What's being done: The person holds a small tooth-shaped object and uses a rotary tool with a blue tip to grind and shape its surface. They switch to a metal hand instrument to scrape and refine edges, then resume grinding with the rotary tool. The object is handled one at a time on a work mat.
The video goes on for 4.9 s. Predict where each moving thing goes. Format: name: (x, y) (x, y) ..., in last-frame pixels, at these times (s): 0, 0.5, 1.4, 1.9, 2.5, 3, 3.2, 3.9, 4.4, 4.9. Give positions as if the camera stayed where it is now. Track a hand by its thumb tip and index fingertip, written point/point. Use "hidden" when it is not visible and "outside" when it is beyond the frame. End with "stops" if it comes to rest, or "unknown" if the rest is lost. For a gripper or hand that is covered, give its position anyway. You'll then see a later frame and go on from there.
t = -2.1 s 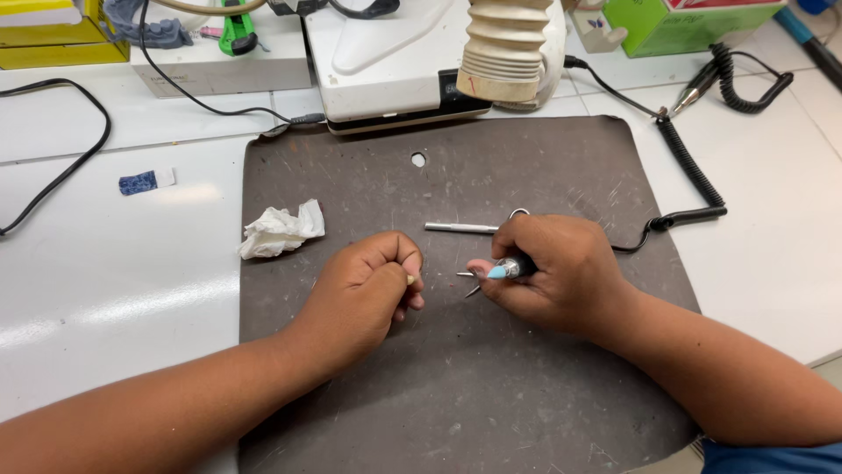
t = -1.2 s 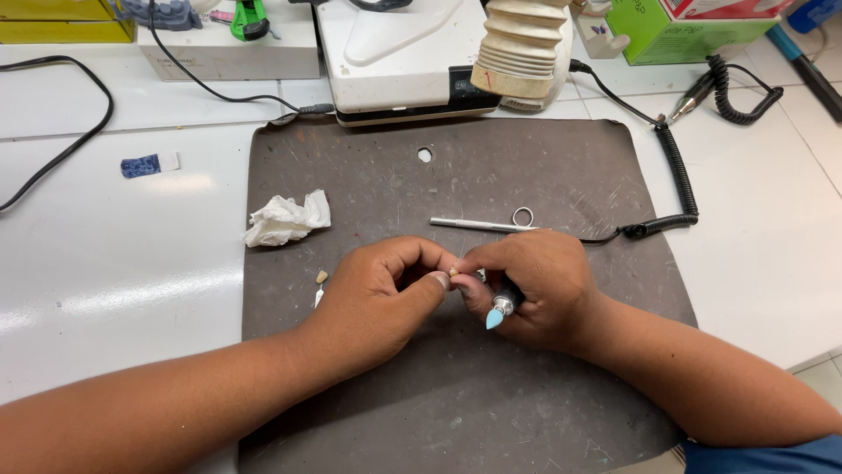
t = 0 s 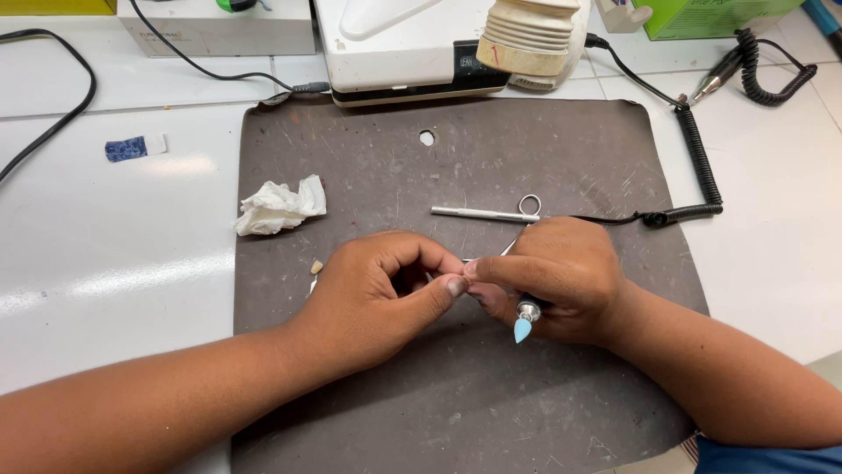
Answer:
rotary tool with blue tip: (531, 303) (529, 303) (526, 306) (525, 304) (525, 308) (523, 322) (523, 327) (524, 325) (513, 280) (508, 276)
small beige tooth crown: (466, 275) (467, 280) (465, 281) (463, 280) (466, 285) (469, 295) (472, 301) (468, 298) stops
left hand: (458, 284)/(457, 280) (455, 286)/(458, 283) (458, 290)/(454, 284) (455, 286)/(456, 281) (456, 297)/(457, 286) (463, 303)/(461, 300) (461, 302)/(459, 306) (460, 301)/(461, 304) (457, 297)/(458, 302) (454, 297)/(451, 303)
right hand: (475, 288)/(479, 270) (475, 286)/(483, 276) (474, 289)/(482, 277) (468, 291)/(476, 272) (472, 291)/(481, 277) (473, 308)/(484, 298) (471, 318)/(488, 303) (472, 315)/(480, 303) (462, 300)/(515, 272) (451, 305)/(528, 275)

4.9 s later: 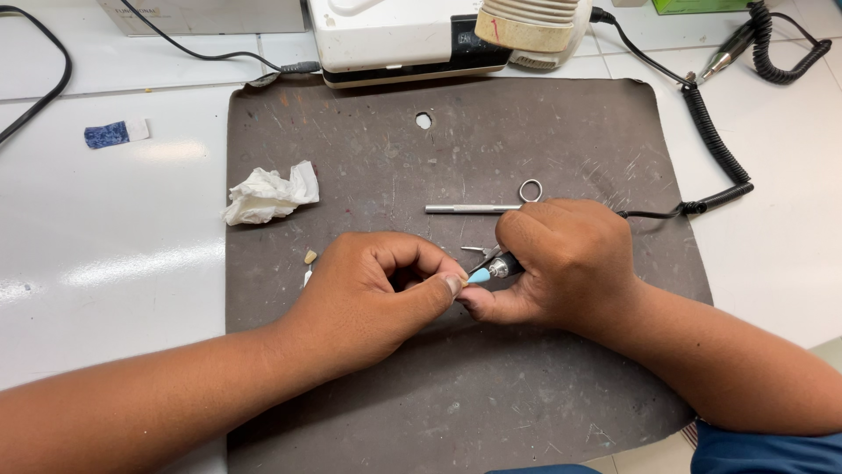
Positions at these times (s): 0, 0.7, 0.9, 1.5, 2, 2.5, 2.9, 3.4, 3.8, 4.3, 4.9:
rotary tool with blue tip: (508, 263) (506, 264) (505, 264) (506, 265) (506, 265) (505, 266) (505, 266) (531, 286) (536, 311) (539, 303) (538, 299)
right hand: (450, 294)/(528, 262) (449, 291)/(527, 260) (449, 289)/(525, 259) (449, 289)/(527, 261) (447, 296)/(528, 261) (448, 301)/(526, 260) (448, 299)/(524, 260) (467, 291)/(496, 254) (478, 296)/(478, 281) (472, 285)/(495, 272) (471, 285)/(489, 268)

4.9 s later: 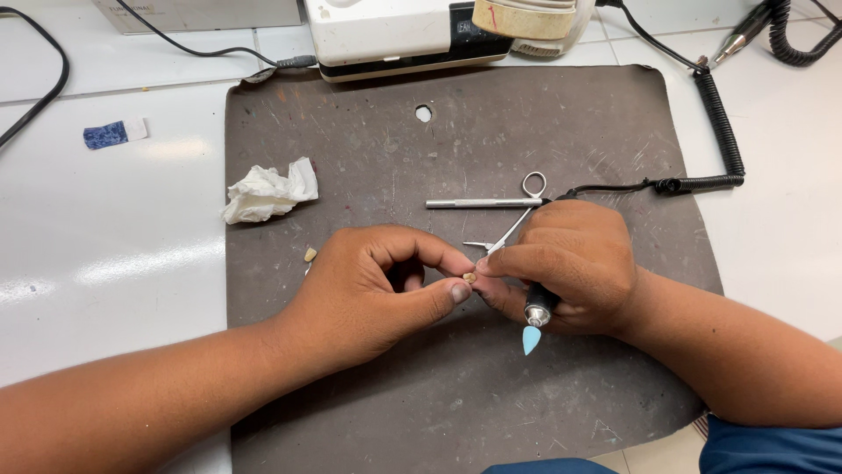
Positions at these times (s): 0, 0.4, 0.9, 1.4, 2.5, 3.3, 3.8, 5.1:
rotary tool with blue tip: (542, 295) (542, 295) (540, 296) (541, 300) (541, 301) (542, 306) (543, 299) (515, 279)
small beige tooth crown: (470, 278) (469, 275) (470, 276) (472, 276) (468, 275) (468, 279) (468, 288) (473, 308)
left hand: (464, 289)/(463, 277) (460, 286)/(467, 274) (460, 286)/(466, 272) (466, 290)/(466, 277) (461, 280)/(458, 287) (464, 288)/(463, 284) (461, 305)/(456, 291) (467, 324)/(460, 318)
right hand: (474, 280)/(491, 264) (475, 283)/(491, 264) (474, 284)/(487, 265) (475, 280)/(484, 267) (472, 287)/(470, 264) (479, 289)/(478, 269) (476, 289)/(492, 262) (470, 333)/(525, 271)

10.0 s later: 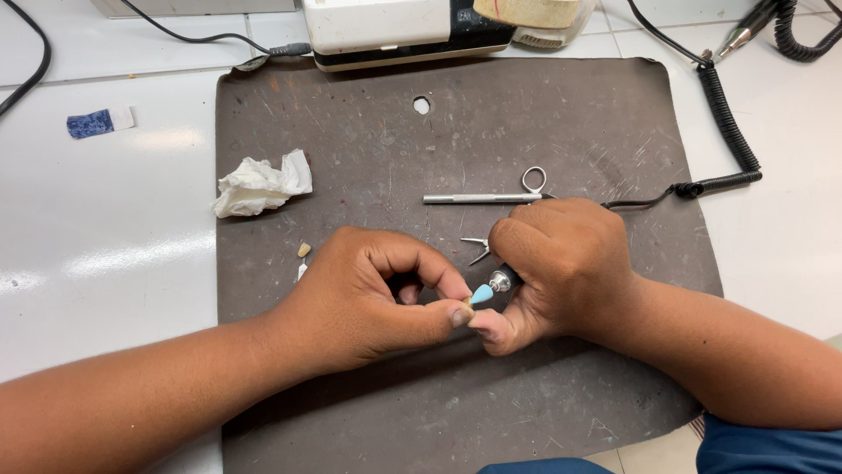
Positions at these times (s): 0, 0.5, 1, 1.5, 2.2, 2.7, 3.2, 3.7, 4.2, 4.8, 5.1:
rotary tool with blue tip: (509, 275) (507, 277) (506, 276) (506, 276) (549, 318) (546, 318) (548, 318) (520, 269) (512, 270) stops
left hand: (460, 318)/(453, 313) (458, 316)/(452, 310) (459, 317)/(452, 311) (459, 314)/(452, 308) (465, 314)/(464, 309) (469, 311)/(469, 304) (467, 310)/(463, 306) (459, 309)/(453, 300) stops
right hand: (460, 327)/(522, 267) (462, 330)/(525, 267) (459, 329)/(522, 267) (457, 325)/(523, 266) (482, 305)/(477, 288) (480, 303)/(482, 292) (476, 302)/(478, 287) (463, 311)/(528, 263) (456, 313)/(528, 262) stops

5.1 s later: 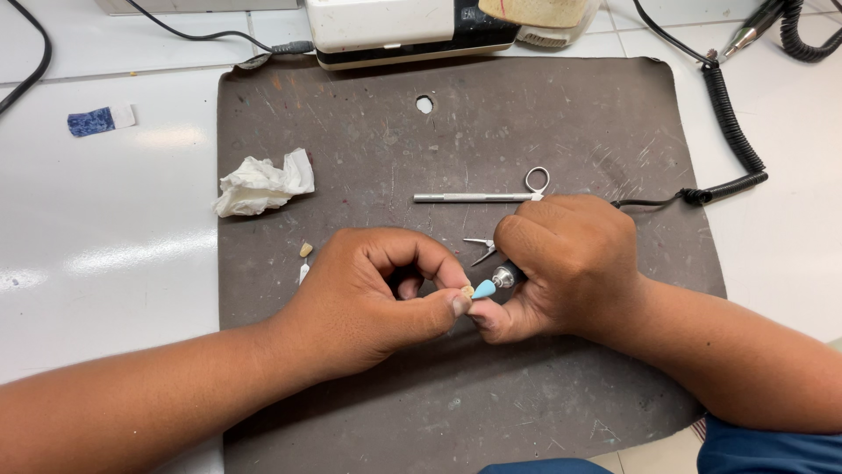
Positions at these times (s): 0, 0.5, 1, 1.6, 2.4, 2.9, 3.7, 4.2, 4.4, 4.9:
rotary tool with blue tip: (512, 271) (511, 271) (511, 272) (511, 274) (514, 272) (513, 274) (511, 272) (523, 283) (549, 314) (553, 312)
right hand: (458, 313)/(530, 262) (456, 315)/(527, 262) (457, 315)/(528, 264) (457, 315)/(528, 264) (459, 315)/(528, 265) (459, 314)/(528, 265) (462, 321)/(526, 265) (463, 307)/(525, 269) (473, 311)/(492, 277) (481, 283)/(485, 276)

